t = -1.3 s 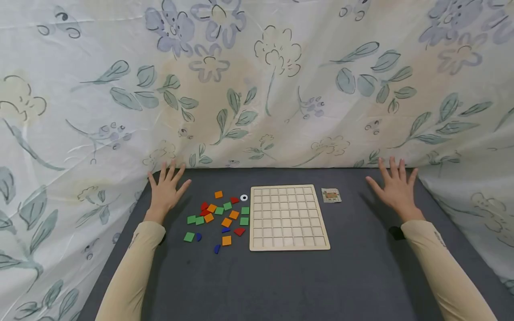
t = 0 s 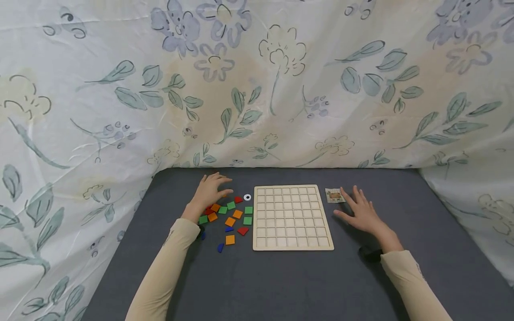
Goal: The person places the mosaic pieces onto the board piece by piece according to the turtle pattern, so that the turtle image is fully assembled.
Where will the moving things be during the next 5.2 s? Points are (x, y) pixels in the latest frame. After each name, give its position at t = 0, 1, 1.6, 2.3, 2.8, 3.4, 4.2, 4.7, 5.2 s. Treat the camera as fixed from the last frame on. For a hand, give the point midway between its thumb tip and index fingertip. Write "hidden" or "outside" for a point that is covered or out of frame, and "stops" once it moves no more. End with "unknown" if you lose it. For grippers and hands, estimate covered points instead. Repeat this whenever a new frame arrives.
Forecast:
white eye tile: (247, 197) (247, 197) (247, 197) (247, 197) (249, 195) (255, 194) (265, 196) stops
left hand: (233, 186) (245, 197) (245, 199) (247, 198) (249, 196) (256, 195) (267, 197) stops
right hand: (341, 201) (329, 222) stops

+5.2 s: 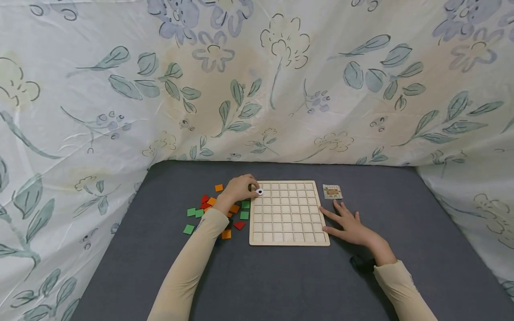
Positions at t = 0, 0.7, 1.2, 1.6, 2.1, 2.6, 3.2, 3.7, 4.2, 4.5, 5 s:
left hand: (261, 193) (260, 193) (260, 193) (261, 194) (260, 193) (259, 192) (255, 188) (243, 187) (237, 193) stops

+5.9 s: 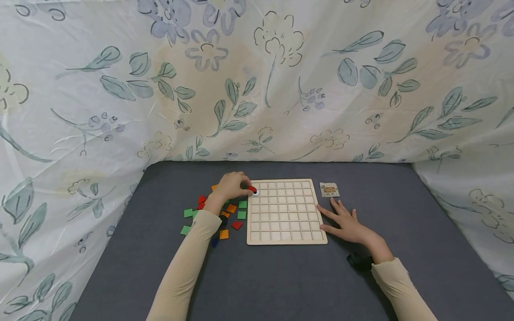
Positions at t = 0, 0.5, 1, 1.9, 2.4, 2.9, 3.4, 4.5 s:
red quarter-circle tile: (252, 189) (261, 190) (263, 192) stops
green square tile: (243, 204) (243, 204) (243, 204) (243, 204) (243, 204) (243, 204) (243, 204) (253, 200)
left hand: (253, 191) (262, 192) (265, 193) (261, 193) (251, 195) (246, 203) (243, 206) (253, 200)

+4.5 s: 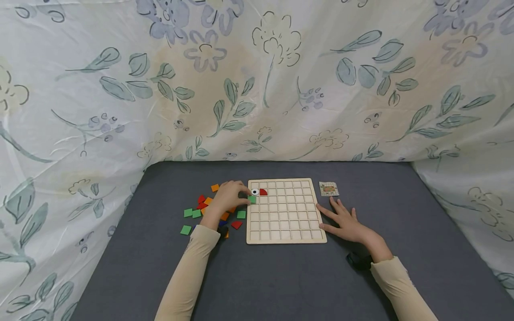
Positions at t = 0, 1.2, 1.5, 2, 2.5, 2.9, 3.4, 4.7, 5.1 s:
left hand: (253, 200) (256, 200) (256, 200) (256, 200) (246, 201) (243, 209) (240, 216) stops

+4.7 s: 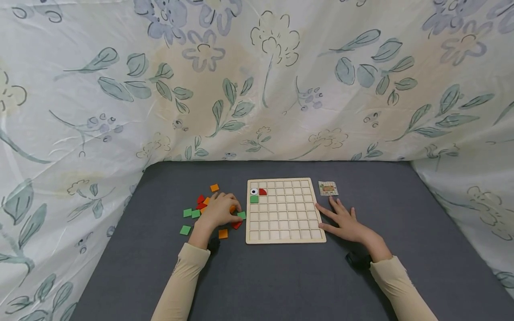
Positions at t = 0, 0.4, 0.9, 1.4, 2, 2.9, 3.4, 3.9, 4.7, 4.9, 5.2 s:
green square tile: (242, 215) (242, 212) (250, 207) (257, 203) (263, 200) stops
left hand: (243, 219) (242, 215) (251, 209) (259, 205) (264, 201) (262, 200) (249, 197) (237, 198) (226, 201) stops

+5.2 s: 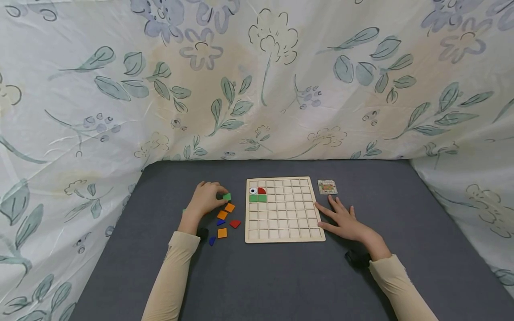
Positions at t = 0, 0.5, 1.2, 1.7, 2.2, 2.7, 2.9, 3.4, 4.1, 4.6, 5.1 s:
green square tile: (227, 196) (238, 199) (251, 203) (260, 205) stops
left hand: (229, 199) (240, 201) (255, 205) (263, 207) (266, 208) (264, 207) (259, 204) (248, 200) (233, 194) (220, 192) (208, 195)

